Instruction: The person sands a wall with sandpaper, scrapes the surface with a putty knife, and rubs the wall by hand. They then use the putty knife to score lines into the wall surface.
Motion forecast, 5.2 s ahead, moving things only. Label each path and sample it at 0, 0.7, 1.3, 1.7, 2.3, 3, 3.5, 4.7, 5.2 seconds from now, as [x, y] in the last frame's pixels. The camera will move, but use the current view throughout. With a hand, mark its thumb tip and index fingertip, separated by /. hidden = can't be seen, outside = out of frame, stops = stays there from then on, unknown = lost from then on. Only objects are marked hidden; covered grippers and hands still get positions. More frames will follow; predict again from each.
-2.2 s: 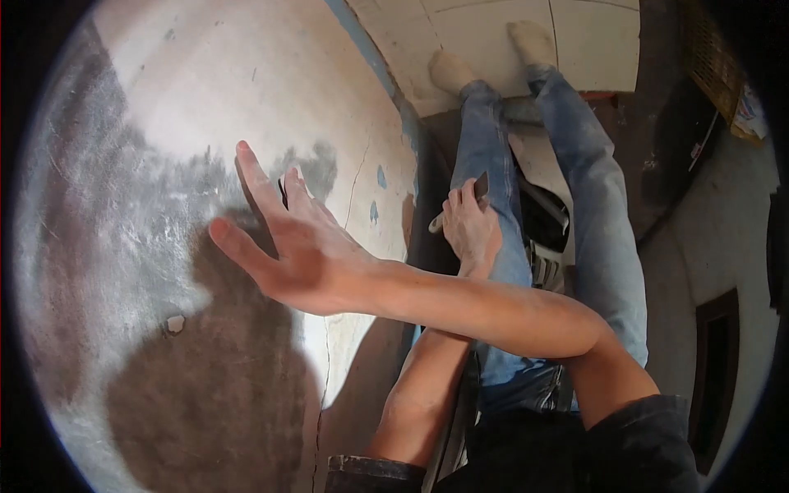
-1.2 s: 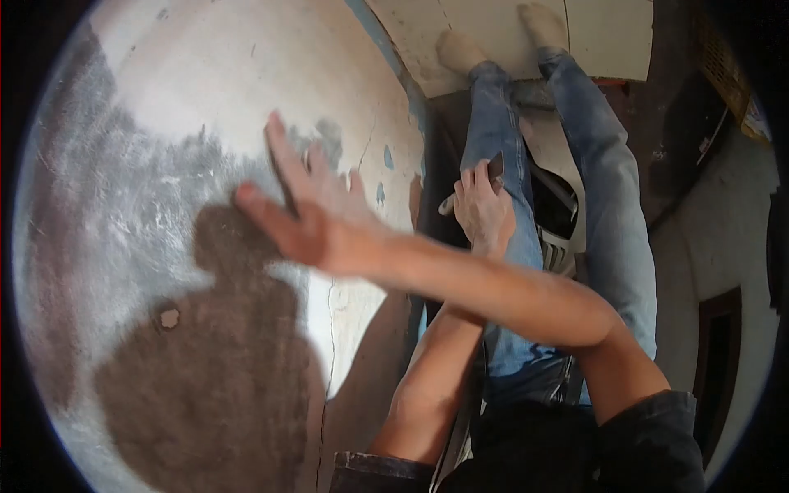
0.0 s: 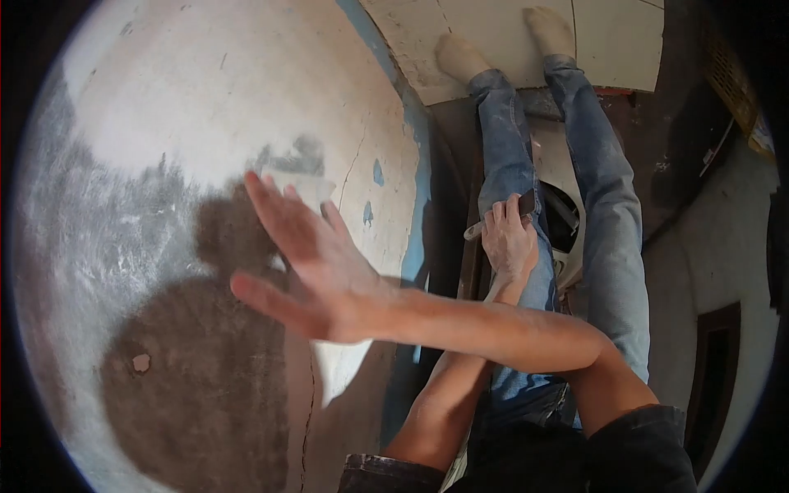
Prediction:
small sandpaper sheet: [303, 194] [294, 216] [258, 184] [243, 246] [248, 194] [246, 236] [326, 182] [323, 154] [315, 147]
metal putty knife: [503, 216] [499, 215] [491, 212] [490, 210] stops
left hand: [521, 218]/[513, 197] [517, 217]/[510, 195] [513, 214]/[505, 191] [512, 213]/[504, 189] stops
right hand: [245, 273]/[256, 170] [212, 289]/[248, 176] [184, 293]/[211, 154] [189, 357]/[186, 199] [177, 333]/[182, 183] [196, 363]/[187, 221] [227, 264]/[273, 155] [208, 216]/[262, 122] [222, 226]/[260, 138]

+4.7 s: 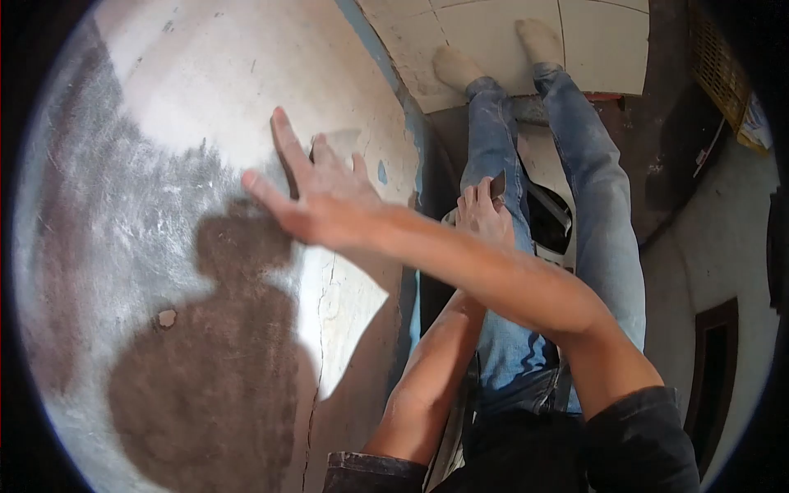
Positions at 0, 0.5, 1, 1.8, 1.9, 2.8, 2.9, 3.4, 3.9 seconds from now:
small sandpaper sheet: [337, 147] [330, 142] [322, 173] [333, 146] [333, 151] [341, 161] [340, 159] [351, 140] [342, 170]
right hand: [243, 190]/[286, 120] [252, 200]/[283, 134] [256, 255]/[287, 162] [296, 194]/[323, 148] [308, 197]/[320, 156] [348, 174]/[339, 150] [346, 168]/[339, 151] [343, 144]/[341, 136] [345, 182]/[347, 156]

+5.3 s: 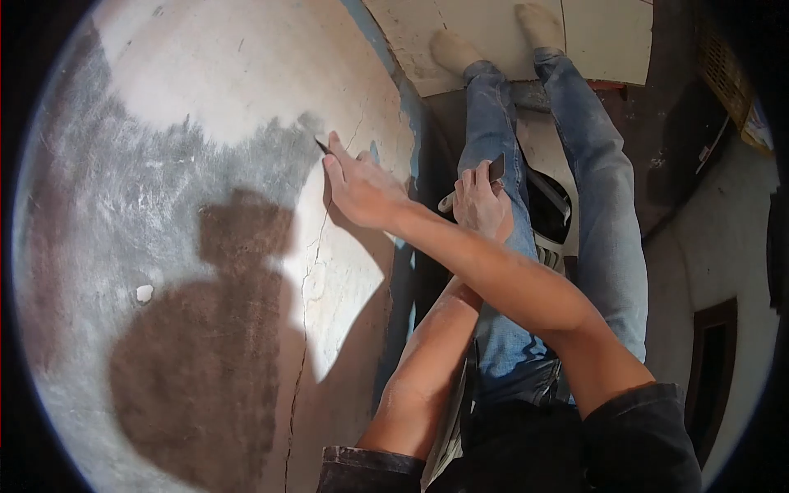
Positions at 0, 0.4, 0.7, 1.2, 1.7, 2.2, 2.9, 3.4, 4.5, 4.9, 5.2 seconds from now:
small sandpaper sheet: [328, 148] [323, 157] [318, 170] [307, 207] [345, 151] [323, 162] [330, 139] [326, 153] [337, 124] [334, 133] [335, 135]
right hand: [327, 167]/[339, 146] [324, 178]/[333, 151] [321, 198]/[329, 167] [318, 224]/[322, 189] [344, 171]/[343, 146] [330, 176]/[335, 153] [334, 154]/[340, 134] [331, 164]/[337, 147] [336, 141]/[345, 127] [335, 146]/[342, 132] [338, 152]/[346, 137]

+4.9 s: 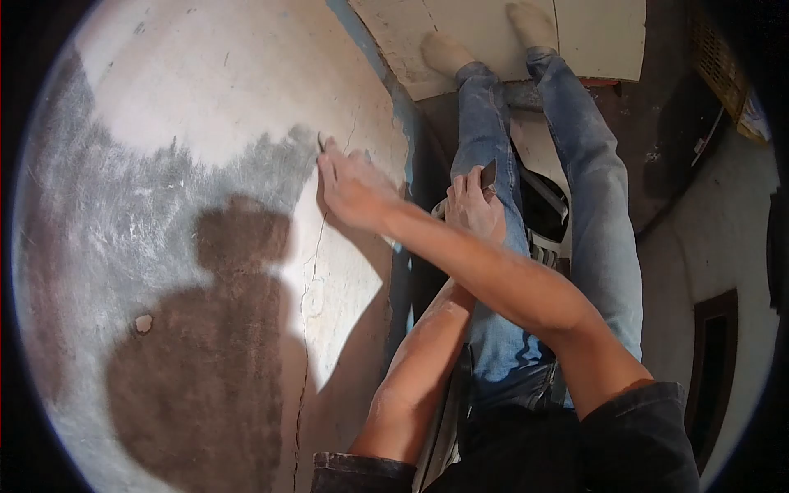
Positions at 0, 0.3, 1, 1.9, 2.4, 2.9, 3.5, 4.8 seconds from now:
small sandpaper sheet: [324, 145] [326, 148] [327, 136] [322, 153] [326, 135] [344, 138] [332, 139] [326, 131]
right hand: [326, 160]/[333, 144] [329, 166]/[337, 149] [329, 159]/[335, 138] [329, 163]/[337, 143] [323, 154]/[334, 136] [347, 149]/[347, 135] [333, 177]/[335, 134] [268, 154]/[311, 109]

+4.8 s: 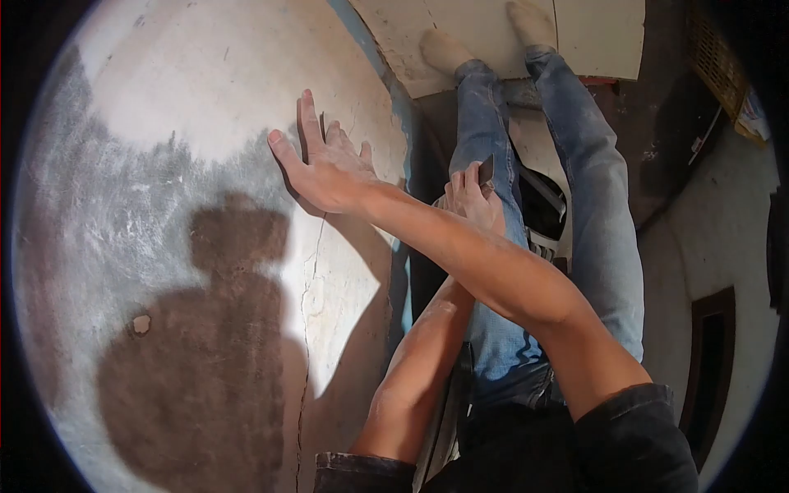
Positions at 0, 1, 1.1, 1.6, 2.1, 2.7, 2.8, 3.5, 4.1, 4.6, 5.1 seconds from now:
small sandpaper sheet: [327, 126] [392, 100] [455, 78] [483, 162] [463, 187] [423, 222] [435, 237] [422, 280] [409, 259] [409, 289] [409, 265]
metal putty knife: [469, 184] [451, 198] [455, 189] [460, 216] [457, 216] [517, 167] [470, 173] [232, 215] [253, 145] [241, 222] [242, 172]
left hand: [484, 189]/[477, 166] [482, 186]/[473, 166] [478, 184]/[470, 163] [455, 183]/[474, 179] [445, 195]/[455, 183] [417, 218]/[424, 218] [428, 233]/[430, 240] [425, 263]/[428, 257] [400, 237]/[413, 259] [398, 254]/[403, 255] [391, 243]/[406, 264]
right hand: [268, 149]/[312, 104] [406, 100]/[396, 85] [466, 76]/[452, 61] [499, 161]/[492, 142] [491, 249]/[484, 171] [531, 195]/[512, 151] [479, 197]/[457, 159] [219, 233]/[217, 181] [212, 124]/[227, 96] [218, 224]/[247, 190] [215, 170]/[243, 159]

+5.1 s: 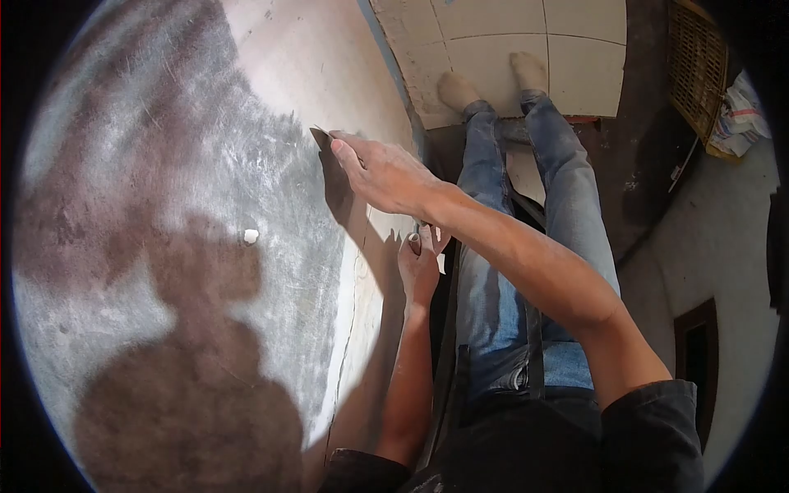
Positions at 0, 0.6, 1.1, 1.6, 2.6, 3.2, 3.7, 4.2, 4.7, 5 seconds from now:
small sandpaper sheet: [436, 245] [441, 244] [441, 245] [449, 270] [443, 241] [445, 267] [446, 254] [446, 240] [441, 252] hidden
metal putty knife: [345, 153] [358, 138] [360, 117] [377, 191] [347, 114] [358, 162] [336, 150] [339, 91] [353, 136] [338, 167]
left hand: [425, 227]/[433, 246] [432, 226]/[441, 245] [429, 227]/[438, 244] [436, 239]/[433, 235] [430, 224]/[438, 240] [432, 233]/[433, 235] [440, 238]/[438, 233] [435, 221]/[444, 236] [431, 235]/[436, 248] [436, 236]/[434, 232]
right hand: [336, 144]/[338, 146] [342, 117]/[341, 132] [349, 95]/[349, 110] [379, 206]/[369, 172] [353, 123]/[346, 115] [376, 186]/[364, 146] [355, 175]/[340, 145] [347, 101]/[337, 92] [372, 153]/[355, 128] [362, 189]/[344, 161]

